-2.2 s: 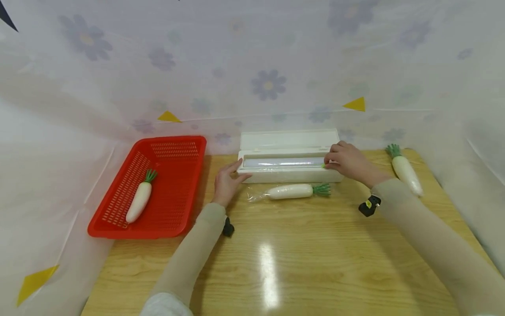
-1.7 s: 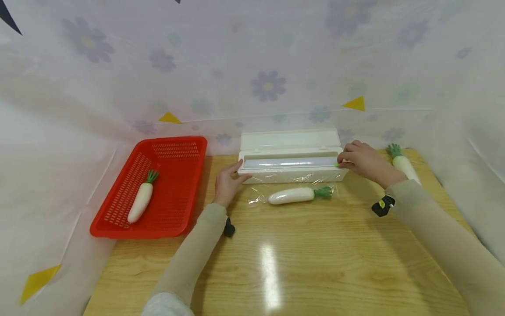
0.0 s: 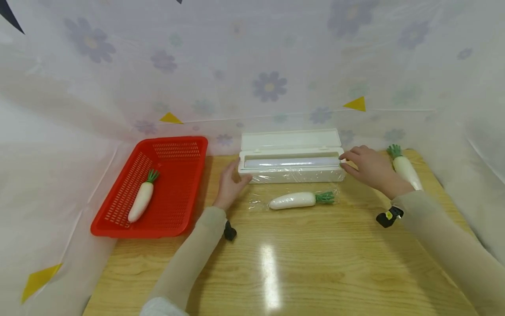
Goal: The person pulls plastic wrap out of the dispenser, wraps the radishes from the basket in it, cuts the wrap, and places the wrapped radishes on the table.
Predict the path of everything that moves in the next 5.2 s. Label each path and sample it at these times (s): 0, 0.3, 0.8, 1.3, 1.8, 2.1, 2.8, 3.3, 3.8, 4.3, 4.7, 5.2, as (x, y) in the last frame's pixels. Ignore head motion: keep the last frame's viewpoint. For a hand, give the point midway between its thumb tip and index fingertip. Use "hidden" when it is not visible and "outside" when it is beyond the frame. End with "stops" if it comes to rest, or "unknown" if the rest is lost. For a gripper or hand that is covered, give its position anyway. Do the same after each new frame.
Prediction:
white radish with green leaves: (298, 200) (298, 200) (295, 199) (294, 195) (294, 199) (293, 207) (294, 213) (293, 213) (291, 208) (292, 203) (292, 198) (294, 195)
clear plastic wrap sheet: (292, 194) (292, 194) (293, 194) (293, 192) (292, 196) (292, 202) (292, 208) (292, 210) (291, 206) (292, 203) (291, 199) (292, 196)
left hand: (248, 167) (246, 169) (290, 199) (289, 197) (286, 197) (286, 205) (284, 216) (283, 215) (281, 209) (278, 202) (277, 199) (276, 198)
right hand: (343, 165) (322, 182) (306, 201) (306, 194) (305, 199) (305, 205) (306, 214) (307, 214) (308, 207) (309, 205) (309, 198) (308, 197)

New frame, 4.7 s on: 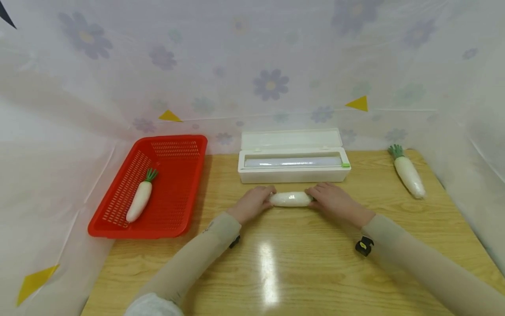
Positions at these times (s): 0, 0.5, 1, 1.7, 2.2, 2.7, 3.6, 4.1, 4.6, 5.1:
white radish with green leaves: (294, 199) (294, 197) (294, 213) (293, 209) (295, 206) (295, 208) (293, 210) stops
clear plastic wrap sheet: (292, 199) (292, 197) (293, 213) (292, 209) (293, 206) (293, 208) (291, 210) stops
left hand: (277, 199) (277, 198) (275, 212) (273, 209) (285, 206) (282, 208) (281, 210) (274, 210) (264, 209) (270, 210)
right hand: (310, 199) (309, 197) (310, 213) (309, 209) (308, 206) (307, 208) stops

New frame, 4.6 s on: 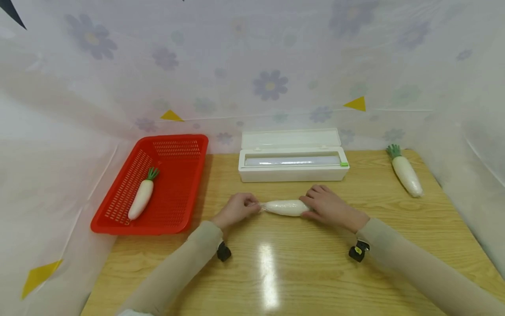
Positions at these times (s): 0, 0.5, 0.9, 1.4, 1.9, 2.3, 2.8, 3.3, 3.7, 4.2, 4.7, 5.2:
clear plastic wrap sheet: (288, 208) (289, 208) (290, 207) (291, 206) (292, 206) (293, 207) (296, 206) stops
left hand: (263, 207) (269, 208) (273, 206) (276, 202) (280, 204) stops
right hand: (303, 207) (303, 207) (303, 206) (303, 205) (302, 205) (302, 204) (310, 204) (336, 200) (334, 199) stops

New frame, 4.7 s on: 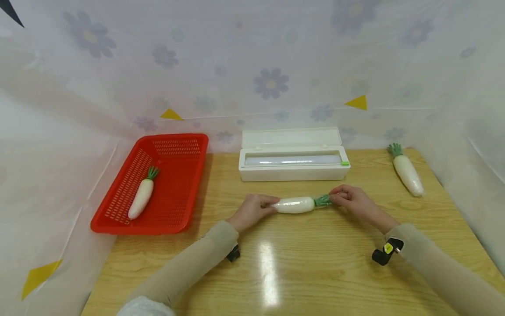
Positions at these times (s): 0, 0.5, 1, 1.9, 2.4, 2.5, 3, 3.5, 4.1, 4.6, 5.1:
white radish with green leaves: (299, 205) (299, 204) (297, 201) (292, 209) (293, 217) (294, 217) (294, 218) (297, 220) (307, 223) (309, 223) (340, 200)
clear plastic wrap sheet: (299, 205) (299, 204) (297, 201) (292, 209) (293, 217) (294, 217) (294, 218) (297, 220) (307, 223) (309, 223) (340, 200)
left hand: (282, 205) (282, 204) (280, 201) (280, 210) (282, 215) (283, 216) (287, 221) (295, 223) (294, 225) (285, 218) (284, 219)
right hand: (334, 195) (333, 196) (330, 189) (306, 208) (306, 216) (306, 216) (307, 212) (310, 212) (304, 212) (312, 221) (341, 201)

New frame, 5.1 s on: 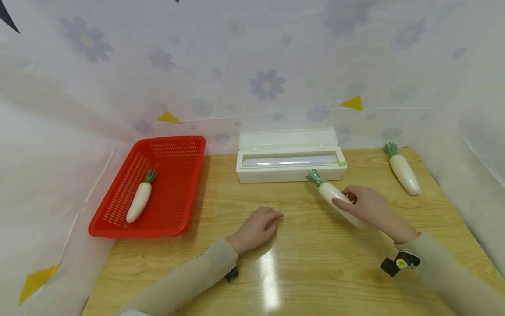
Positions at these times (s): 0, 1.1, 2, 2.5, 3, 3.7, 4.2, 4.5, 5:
white radish with green leaves: (337, 199) (384, 172) (381, 172) (380, 172) (380, 170) stops
clear plastic wrap sheet: (337, 199) (384, 172) (381, 172) (380, 172) (380, 170) stops
left hand: (282, 219) (274, 212) (276, 211) (276, 206) (269, 182) (255, 167) (255, 165) (253, 164) (254, 161)
right hand: (338, 201) (388, 175) (385, 176) (383, 163) (352, 156) (334, 165) stops

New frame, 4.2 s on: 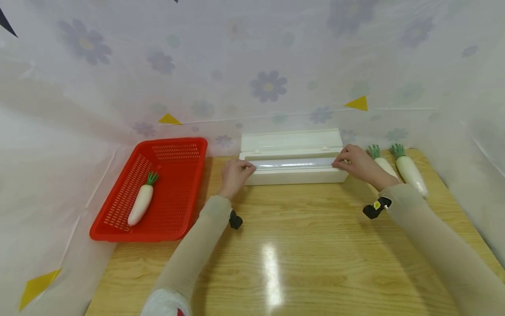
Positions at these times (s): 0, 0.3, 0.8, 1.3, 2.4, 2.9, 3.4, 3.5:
left hand: (257, 167) (256, 166) (257, 163) (254, 162) (253, 162) (250, 154) (248, 149) (248, 148)
right hand: (336, 167) (335, 164) (335, 166) (335, 162) (338, 158) (340, 151) (343, 143) (344, 142)

